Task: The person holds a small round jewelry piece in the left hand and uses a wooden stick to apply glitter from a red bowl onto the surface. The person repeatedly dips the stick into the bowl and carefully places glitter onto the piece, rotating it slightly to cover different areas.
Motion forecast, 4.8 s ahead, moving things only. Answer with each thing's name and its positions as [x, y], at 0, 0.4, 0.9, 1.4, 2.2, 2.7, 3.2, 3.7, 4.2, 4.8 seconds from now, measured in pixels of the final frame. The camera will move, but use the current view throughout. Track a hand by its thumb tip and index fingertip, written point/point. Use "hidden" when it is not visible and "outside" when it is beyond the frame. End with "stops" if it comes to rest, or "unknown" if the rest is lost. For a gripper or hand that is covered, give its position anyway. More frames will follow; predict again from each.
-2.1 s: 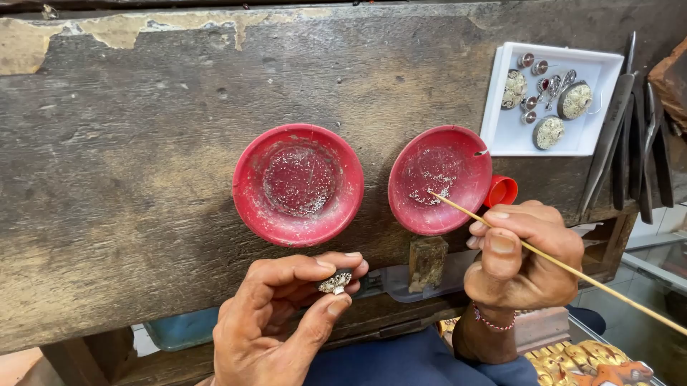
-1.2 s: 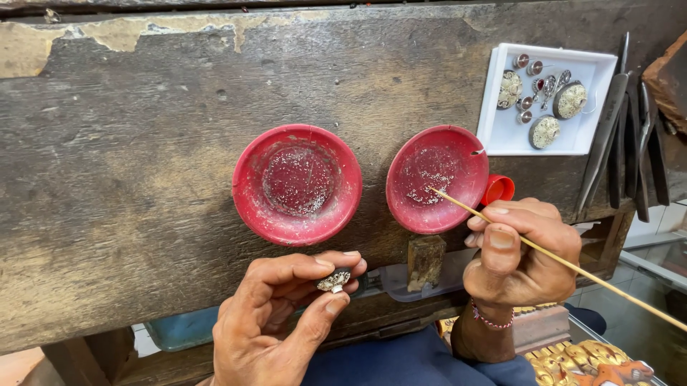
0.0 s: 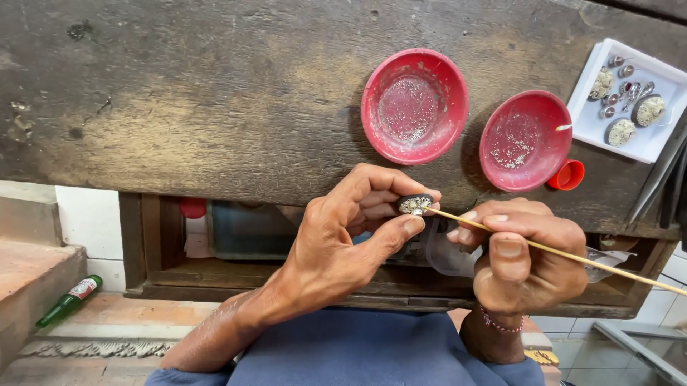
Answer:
long thin wooden stick: [561, 253] [557, 252] [558, 252] [559, 252] [559, 253] [557, 253] [555, 253] [563, 259] [622, 254] [639, 222]
right hand: [508, 231]/[502, 223] [498, 225]/[491, 220] [500, 229]/[496, 223] [501, 225]/[498, 222] [504, 227]/[498, 223] [500, 226]/[495, 222] [500, 227]/[493, 222] [513, 237]/[497, 226] [574, 227]/[564, 220] [606, 187]/[590, 191]

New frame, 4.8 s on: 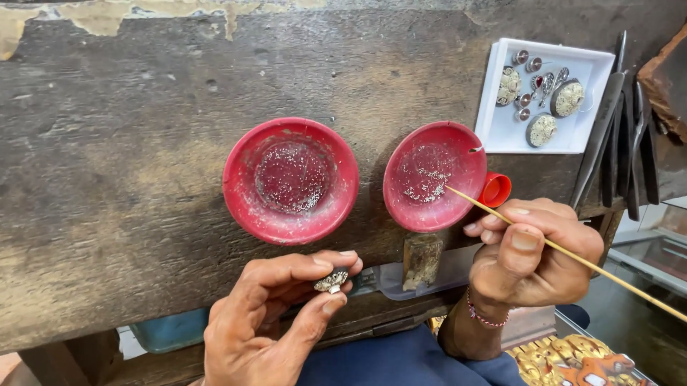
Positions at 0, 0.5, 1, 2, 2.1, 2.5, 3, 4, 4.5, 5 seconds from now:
long thin wooden stick: [569, 254] [563, 245] [559, 243] stops
right hand: [529, 222]/[519, 214] [520, 216]/[516, 208] [516, 215]/[514, 207] [514, 212]/[511, 204] [512, 211]/[511, 205] [518, 209]/[514, 202] [515, 205]/[511, 201] [512, 204]/[508, 197] stops

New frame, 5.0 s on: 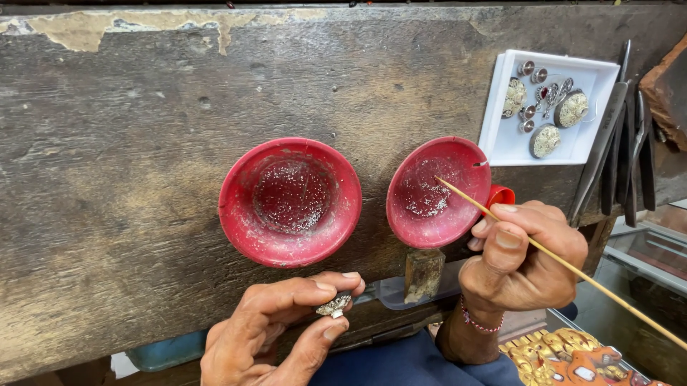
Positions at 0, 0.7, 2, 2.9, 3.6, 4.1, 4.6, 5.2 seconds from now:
small round silver jewelry piece: [334, 305] [331, 305] [323, 324] stops
long thin wooden stick: [560, 261] [563, 264] [495, 344] [492, 344] stops
left hand: [345, 324]/[325, 292] [341, 320]/[324, 292] [330, 344]/[324, 316] stops
right hand: [512, 221]/[509, 212] [513, 225]/[507, 214] [429, 323]/[422, 301] [426, 325]/[422, 302] [426, 323]/[423, 301] [429, 327]/[424, 305] [425, 322]/[421, 299] [428, 328]/[424, 303]

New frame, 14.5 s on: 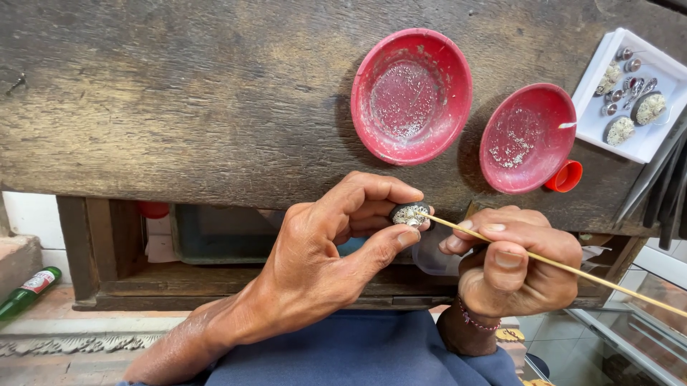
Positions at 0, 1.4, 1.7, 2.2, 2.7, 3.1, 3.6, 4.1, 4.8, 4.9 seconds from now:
small round silver jewelry piece: [410, 216] [414, 230] [416, 233] [417, 236] [413, 244] stops
long thin wooden stick: [560, 266] [539, 301] [582, 320] [642, 298] outside outside stops
left hand: [411, 237]/[415, 199] [417, 258]/[415, 219] [415, 262]/[418, 217] [416, 264]/[423, 218] [411, 274]/[412, 228] [409, 270]/[408, 232] [409, 264]/[409, 227] stops
right hand: [512, 242]/[498, 232] [511, 254]/[527, 259] [540, 269]/[549, 259] [623, 261]/[618, 255] [677, 237]/[665, 227] [649, 215]/[635, 216] [641, 209]/[626, 204] [645, 211]/[628, 203] stops

